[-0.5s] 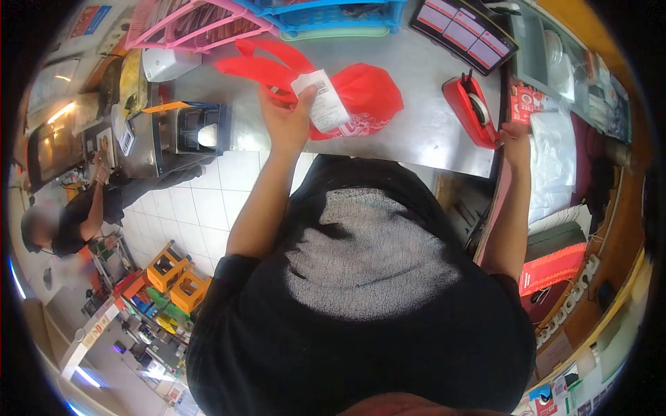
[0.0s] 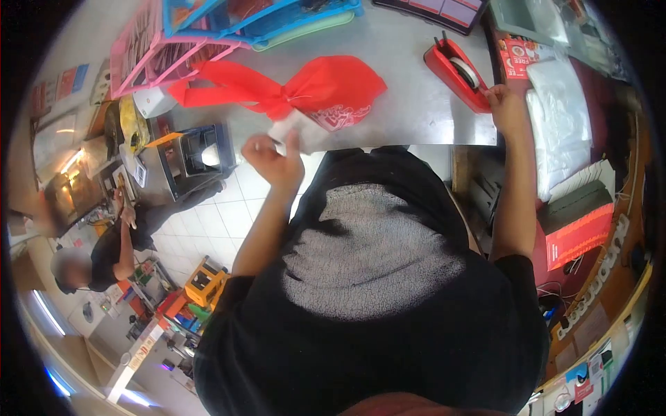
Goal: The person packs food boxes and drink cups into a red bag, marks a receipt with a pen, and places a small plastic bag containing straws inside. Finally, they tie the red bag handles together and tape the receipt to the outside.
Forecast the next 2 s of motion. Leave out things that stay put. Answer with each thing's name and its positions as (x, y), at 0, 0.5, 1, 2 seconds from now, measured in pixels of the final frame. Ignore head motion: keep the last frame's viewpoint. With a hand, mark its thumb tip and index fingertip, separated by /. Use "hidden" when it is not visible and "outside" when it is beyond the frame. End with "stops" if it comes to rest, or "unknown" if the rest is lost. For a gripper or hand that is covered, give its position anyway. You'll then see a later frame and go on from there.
white paper receipt: (299, 131) (342, 85) (327, 97) (333, 96)
red bag with tied handles: (328, 90) (354, 90) (346, 88) (345, 88)
left hand: (287, 131)/(262, 132) (336, 81)/(338, 58) (323, 100)/(316, 77) (331, 97)/(306, 69)
right hand: (489, 92)/(491, 96) (497, 120)/(497, 123) (468, 109)/(468, 111) (376, 67)/(386, 52)

